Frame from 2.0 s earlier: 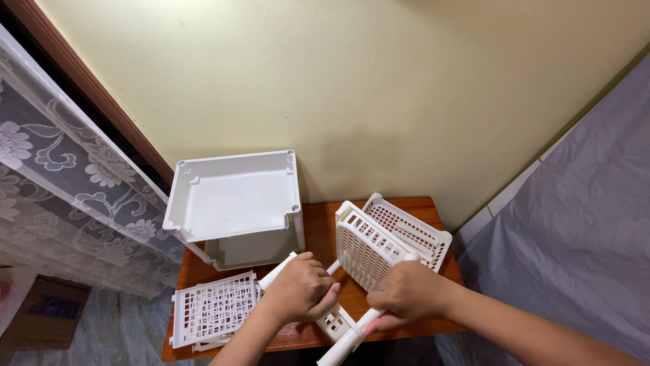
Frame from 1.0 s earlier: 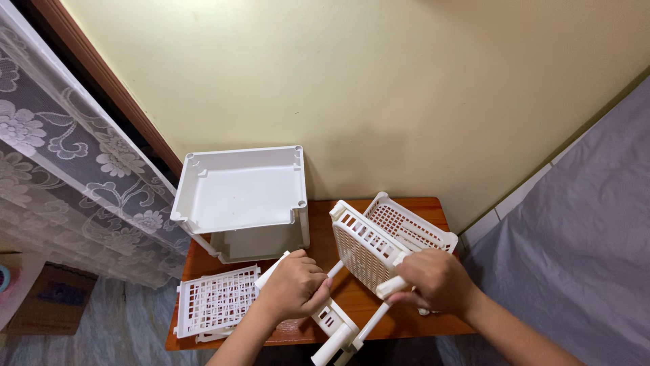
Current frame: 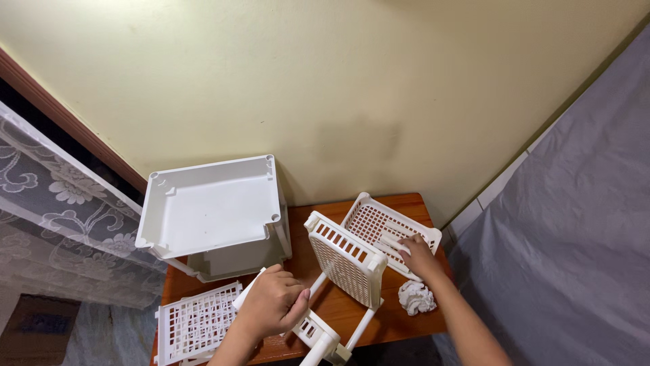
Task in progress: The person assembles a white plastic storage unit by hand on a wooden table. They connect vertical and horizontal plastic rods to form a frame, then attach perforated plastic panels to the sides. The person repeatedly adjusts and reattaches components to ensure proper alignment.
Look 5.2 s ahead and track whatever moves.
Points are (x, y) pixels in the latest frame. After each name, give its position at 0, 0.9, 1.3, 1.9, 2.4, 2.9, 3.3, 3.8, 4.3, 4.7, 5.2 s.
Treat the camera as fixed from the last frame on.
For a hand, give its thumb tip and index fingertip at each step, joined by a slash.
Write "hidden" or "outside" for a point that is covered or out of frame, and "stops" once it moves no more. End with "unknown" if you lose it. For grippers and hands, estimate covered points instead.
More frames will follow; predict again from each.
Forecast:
white perforated tray with legs: (302, 322) (300, 320) (299, 321) (313, 323) (324, 313) (325, 296) (326, 297) (326, 299) (326, 300) (323, 308) (323, 314)
white perforated tray: (345, 260) (343, 259) (342, 259) (354, 257) (374, 252) (388, 257) (398, 274) (401, 285) (401, 294) (398, 305) (398, 313)
white plastic rod: (361, 327) (359, 324) (358, 327) (382, 330) (403, 337) (406, 347) (408, 358) (414, 361) (396, 348) (382, 335) (378, 327)
left hand: (306, 294)/(294, 305) (303, 292)/(288, 305) (303, 294)/(287, 306) (307, 292)/(295, 305) (301, 253)/(303, 255) (259, 272)/(263, 257) outside/(342, 336) outside/(370, 355) outside/(346, 345) outside/(335, 333) (333, 360)/(332, 320)
right hand: (400, 251)/(399, 242) (396, 259)/(398, 253) (395, 256)/(398, 251) (382, 296)/(382, 264) (388, 282)/(384, 277) (390, 270)/(386, 269) (385, 255)/(383, 259) (384, 257)/(386, 262) (379, 258)/(388, 264) (367, 258)/(388, 274) (357, 343)/(355, 322)

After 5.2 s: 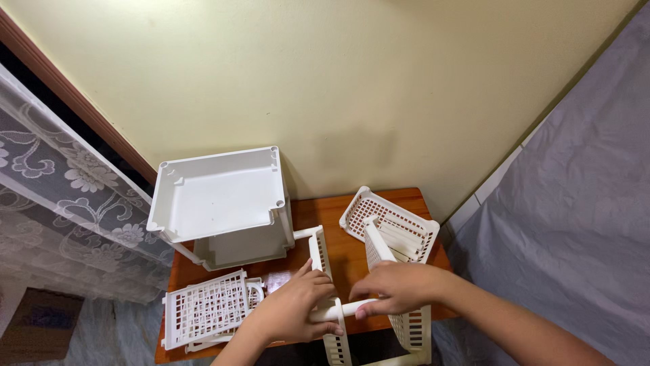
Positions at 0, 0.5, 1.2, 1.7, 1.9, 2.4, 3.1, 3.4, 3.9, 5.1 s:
white perforated tray with legs: (326, 293) (326, 295) (322, 288) (325, 287) (329, 292) (325, 287) (327, 286) (327, 278) (323, 267) (325, 280)
white perforated tray: (397, 292) (396, 296) (391, 282) (393, 281) (397, 293) (393, 279) (396, 278) (395, 270) (411, 273) (409, 283)
white plastic rod: (378, 305) (375, 300) (372, 296) (375, 298) (378, 302) (376, 297) (379, 295) (380, 289) (403, 256) (389, 269)
left hand: (335, 335)/(334, 300) (331, 332)/(333, 297) (343, 330)/(328, 302) (344, 328)/(331, 304) (345, 332)/(331, 307) (345, 329)/(327, 307) (347, 325)/(328, 305) (340, 314)/(325, 293) (332, 306)/(314, 284) (333, 308)/(326, 280)
right hand: (359, 318)/(356, 302) (353, 314)/(375, 304) (353, 310)/(372, 297) (353, 309)/(375, 302) (357, 308)/(382, 310) (358, 310)/(379, 301) (362, 307)/(383, 300) (368, 298)/(388, 291) (390, 259)/(402, 269) (374, 271)/(394, 280)

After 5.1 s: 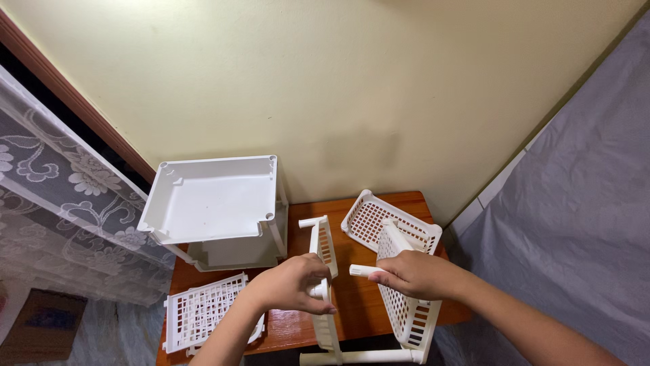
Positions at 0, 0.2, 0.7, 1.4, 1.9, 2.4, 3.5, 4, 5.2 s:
white perforated tray with legs: (323, 285) (322, 285) (323, 291) (323, 276) (343, 247) (352, 239) (353, 233) (362, 250) (368, 260)
white perforated tray: (407, 290) (406, 291) (403, 300) (396, 319) (368, 319) (338, 302) (304, 287) (305, 290) (305, 282)
white plastic rod: (388, 274) (385, 276) (378, 280) (386, 262) (400, 270) (385, 266) (353, 284) (352, 299) (354, 307)
left hand: (330, 314)/(324, 285) (331, 313)/(329, 282) (331, 309)/(335, 271) (303, 261)/(297, 238) (278, 269)/(272, 250) (280, 280)/(271, 271) (293, 263)/(296, 254) (300, 269)/(304, 254) (302, 265)/(301, 277)
right hand: (372, 277)/(392, 286) (368, 278)/(388, 286) (360, 283)/(382, 290) (372, 255)/(386, 277) (396, 241)/(390, 266) (396, 245)/(379, 262) (366, 272)/(345, 276) (371, 306)/(389, 303) (331, 332)/(351, 313)

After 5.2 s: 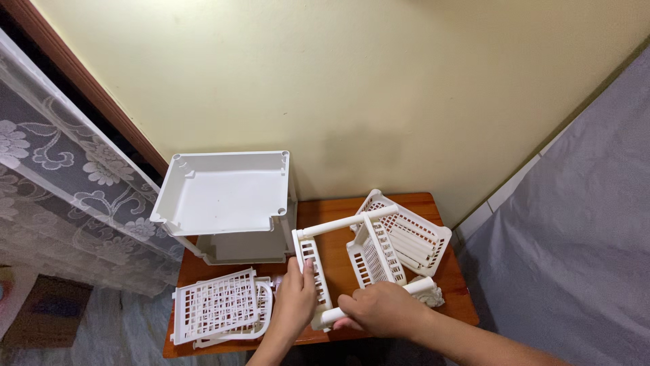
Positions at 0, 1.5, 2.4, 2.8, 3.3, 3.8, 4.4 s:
white perforated tray with legs: (376, 259) (379, 261) (381, 262) (379, 260) (379, 264) (364, 262) (364, 276)
white perforated tray: (312, 280) (318, 278) (318, 278) (315, 278) (316, 279) (305, 279) (303, 292)
white plastic rod: (361, 306) (362, 314) (359, 313) (354, 312) (355, 313) (368, 307) (392, 268)
left hand: (309, 262)/(307, 274) (316, 256)/(314, 272) (315, 255)/(314, 271) (310, 257)/(310, 271) (312, 255)/(311, 270) (303, 255)/(305, 268) (292, 268)/(299, 270)
right hand: (337, 330)/(358, 312) (340, 317)/(366, 325) (338, 320)/(364, 326) (335, 329)/(360, 316) (339, 328)/(362, 319) (345, 291)/(361, 323) (392, 258)/(371, 257)

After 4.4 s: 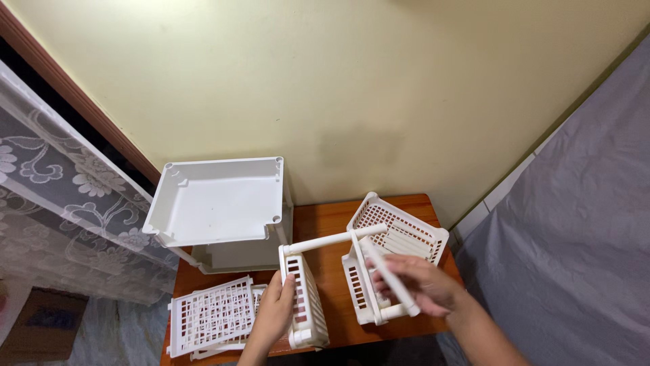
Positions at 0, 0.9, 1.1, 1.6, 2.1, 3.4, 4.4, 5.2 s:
white perforated tray with legs: (364, 282) (362, 284) (362, 281) (363, 286) (371, 287) (387, 310) (391, 326) (400, 331)
white perforated tray: (303, 300) (297, 297) (298, 295) (299, 296) (305, 297) (313, 312) (318, 323) (328, 320)
white plastic rod: (390, 277) (413, 231) (412, 229) (410, 229) (415, 228) stops
left hand: (291, 275)/(298, 278) (281, 285)/(289, 278) (281, 285)/(288, 277) (282, 288)/(287, 279) (290, 286)/(296, 276) (308, 280)/(315, 294) (312, 288)/(317, 304) (316, 285)/(321, 302)
right hand: (391, 264)/(370, 263) (417, 237)/(416, 228) (415, 238)/(414, 229) (411, 235)/(410, 230) (401, 208)/(400, 210) (334, 284)/(356, 281) (341, 293)/(363, 289) (345, 288)/(368, 290)

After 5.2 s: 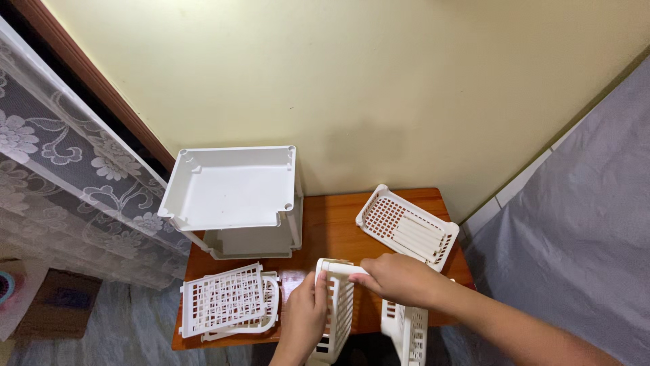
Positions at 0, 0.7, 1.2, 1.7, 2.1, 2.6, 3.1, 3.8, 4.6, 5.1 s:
white perforated tray with legs: (405, 322) (419, 319) (424, 310) (438, 300) (439, 299) (468, 303) (479, 293) (484, 282) (473, 283) (458, 281)
white perforated tray: (333, 309) (334, 309) (323, 292) (323, 269) (338, 265) (336, 272) (343, 268) (335, 283) stops
left hand: (323, 274)/(327, 291) (318, 271)/(321, 293) (308, 275)/(313, 291) (339, 290)/(318, 284) (345, 301)/(332, 280) (349, 321)/(344, 313) (351, 328)/(357, 320) (344, 340)/(351, 332) (345, 338)/(350, 331) (348, 341)/(351, 327)
right hand: (351, 278)/(374, 281) (358, 279)/(382, 276) (380, 253)/(397, 258) (415, 234)/(424, 246) (431, 237)/(437, 254) (479, 242)/(487, 267) (522, 239)/(522, 271) (550, 239)/(539, 269) (543, 241)/(533, 266) (524, 237)/(516, 264)

